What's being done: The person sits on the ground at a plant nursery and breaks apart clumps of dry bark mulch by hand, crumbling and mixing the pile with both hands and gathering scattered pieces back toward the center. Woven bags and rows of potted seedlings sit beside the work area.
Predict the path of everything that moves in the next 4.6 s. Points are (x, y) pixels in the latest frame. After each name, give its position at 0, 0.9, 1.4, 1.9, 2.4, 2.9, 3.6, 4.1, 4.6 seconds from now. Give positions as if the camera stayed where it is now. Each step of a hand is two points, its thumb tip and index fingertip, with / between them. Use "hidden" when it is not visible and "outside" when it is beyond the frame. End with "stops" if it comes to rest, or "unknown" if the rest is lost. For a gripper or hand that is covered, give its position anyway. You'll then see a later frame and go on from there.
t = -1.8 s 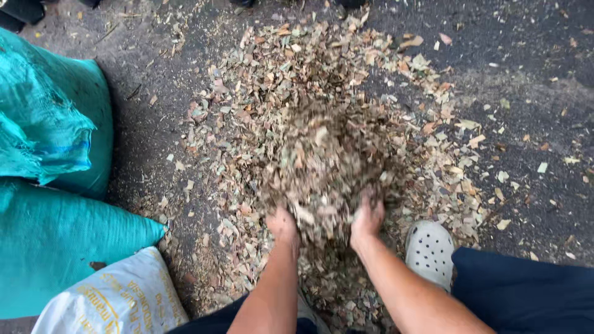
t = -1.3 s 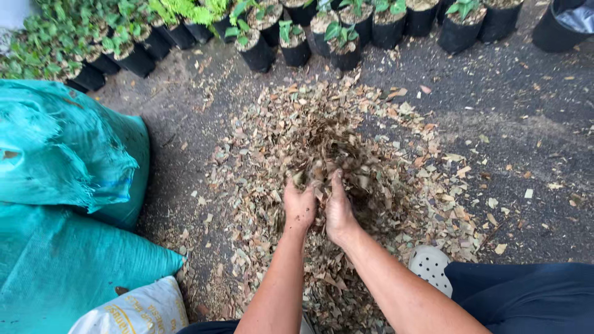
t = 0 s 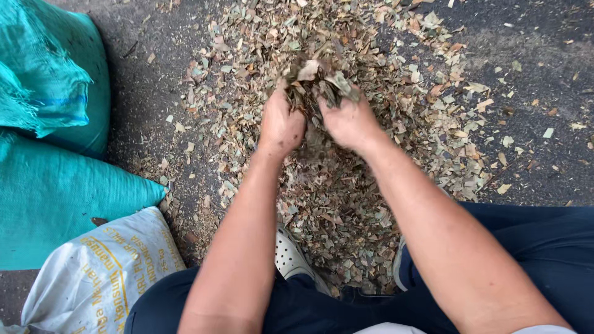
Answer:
pile of dry bark and leaf mulch: (329, 111) (320, 121) (319, 107) (324, 106) (315, 99) (311, 95) (323, 102) (318, 99) (324, 106)
left hand: (292, 107)/(298, 87) (230, 179)/(218, 198) (246, 126)/(241, 141) (260, 105)/(241, 116) (276, 106)/(277, 104) (281, 81)/(282, 77) (273, 64)/(292, 61) (276, 58)/(291, 56) (291, 63)/(300, 73)
right hand: (321, 98)/(321, 112) (389, 147)/(403, 138) (384, 79)/(391, 79) (399, 83)/(420, 77) (345, 71)/(358, 63) (299, 77)/(301, 49) (304, 47)/(316, 26) (322, 41)/(309, 47) (328, 62)/(336, 36)

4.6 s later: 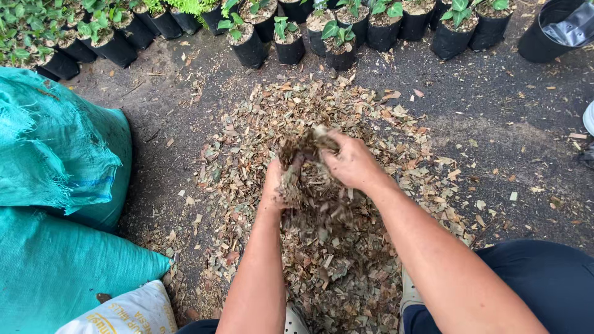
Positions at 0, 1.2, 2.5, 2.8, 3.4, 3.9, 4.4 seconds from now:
pile of dry bark and leaf mulch: (320, 186) (317, 186) (320, 182) (319, 183) (319, 189) (311, 172) (300, 158)
left hand: (293, 153)/(300, 159) (287, 154)/(301, 144) (323, 169)/(326, 165) (312, 168)/(310, 164) (273, 181)/(261, 186) (250, 179)/(239, 183) (260, 149)/(263, 149)
right hand: (321, 155)/(326, 135) (310, 162)/(327, 140) (333, 144)/(328, 144) (326, 154)/(342, 144) (377, 165)/(393, 161) (369, 139)/(387, 137) (311, 141)/(312, 142)

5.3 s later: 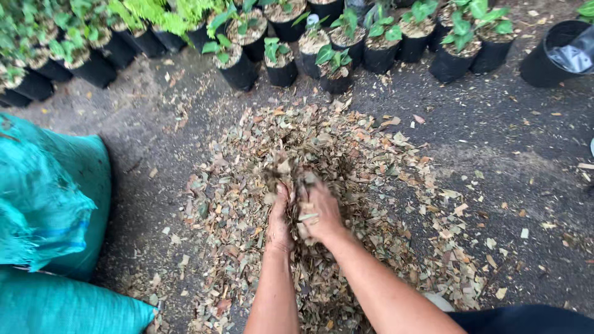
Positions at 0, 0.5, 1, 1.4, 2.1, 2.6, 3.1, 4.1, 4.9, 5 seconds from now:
pile of dry bark and leaf mulch: (306, 209) (307, 228) (314, 244) (313, 238) (318, 241) (315, 235) (319, 243) (306, 227) (294, 189) (284, 189)
left hand: (280, 195)/(291, 192) (288, 218)/(285, 213) (298, 218)/(296, 211) (266, 212)/(282, 207) (300, 213)/(305, 207) (301, 209)/(303, 204) (314, 231)/(309, 226) (291, 211)/(279, 196) (247, 232)/(226, 242) (247, 231)/(226, 241)
right hand: (307, 201)/(303, 191) (310, 218)/(319, 198) (314, 200)/(311, 199) (294, 244)/(312, 210) (310, 216)/(315, 204) (316, 205)/(311, 209) (305, 216)/(308, 202) (319, 195)/(325, 182) (347, 122)/(359, 108) (315, 113)/(321, 102)

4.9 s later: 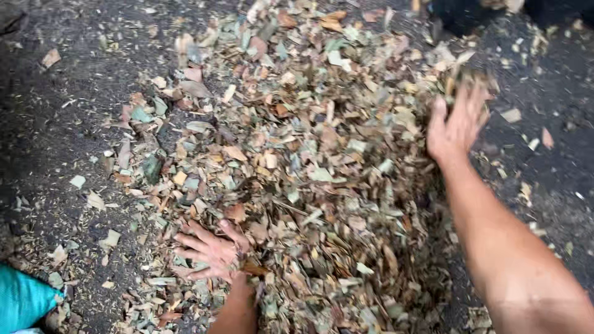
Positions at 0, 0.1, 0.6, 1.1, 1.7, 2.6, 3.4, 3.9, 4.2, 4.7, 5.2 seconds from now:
pile of dry bark and leaf mulch: (311, 181) (297, 179) (302, 181) (317, 206) (319, 270) (337, 326) outside (339, 327) outside outside outside
left hand: (221, 219)/(185, 224) (221, 218)/(185, 222) (216, 213)/(187, 206) (246, 156)/(248, 142) (351, 279)/(313, 218) (316, 314)/(290, 273) outside/(337, 325) (329, 323)/(337, 302) outside/(327, 323) outside/(331, 303) outside/(333, 307)
right hand: (437, 101)/(464, 82) (397, 65)/(412, 41) (277, 233)/(275, 206) (411, 136)/(424, 121) (355, 293)/(364, 244) outside/(365, 318) outside/(417, 324) (360, 327)/(352, 302) outside/(402, 329) (395, 315)/(381, 311) outside

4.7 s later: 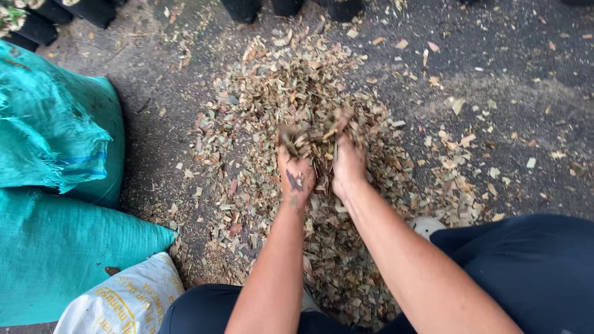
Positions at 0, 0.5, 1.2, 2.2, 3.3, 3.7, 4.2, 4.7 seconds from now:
pile of dry bark and leaf mulch: (311, 162) (308, 163) (306, 158) (305, 157) (308, 158) (310, 160) (312, 155) (309, 147)
left hand: (301, 152)/(297, 137) (297, 152)/(301, 142) (285, 129)/(298, 130) (304, 151)/(298, 126) (288, 148)/(293, 152) (279, 190)/(271, 201) (293, 159)/(289, 153) (254, 134)/(251, 149)
right hand: (338, 138)/(330, 141) (319, 151)/(319, 161) (321, 122)/(316, 130) (333, 127)/(329, 130) (334, 144)/(338, 127) (374, 180)/(393, 172) (358, 157)/(363, 145) (379, 97)/(393, 108)

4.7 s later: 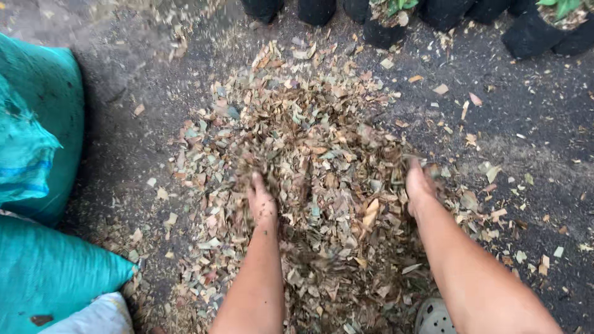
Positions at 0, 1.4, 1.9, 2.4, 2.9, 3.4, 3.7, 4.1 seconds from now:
pile of dry bark and leaf mulch: (320, 195) (319, 200) (328, 217) (327, 226) (316, 224) (323, 220) (322, 206) (311, 187)
left hand: (256, 170)/(247, 180) (331, 188)/(325, 177) (355, 195)/(357, 182) (352, 223)/(361, 212) (311, 187)/(331, 175) (331, 189)/(327, 185) (349, 190)/(337, 174) (221, 203)/(208, 195)
right hand: (414, 155)/(423, 166) (337, 222)/(335, 206) (367, 204)/(375, 193) (360, 214)/(368, 189) (354, 248)/(361, 220) (365, 213)/(368, 181) (357, 200)/(365, 182) (383, 200)/(404, 189)

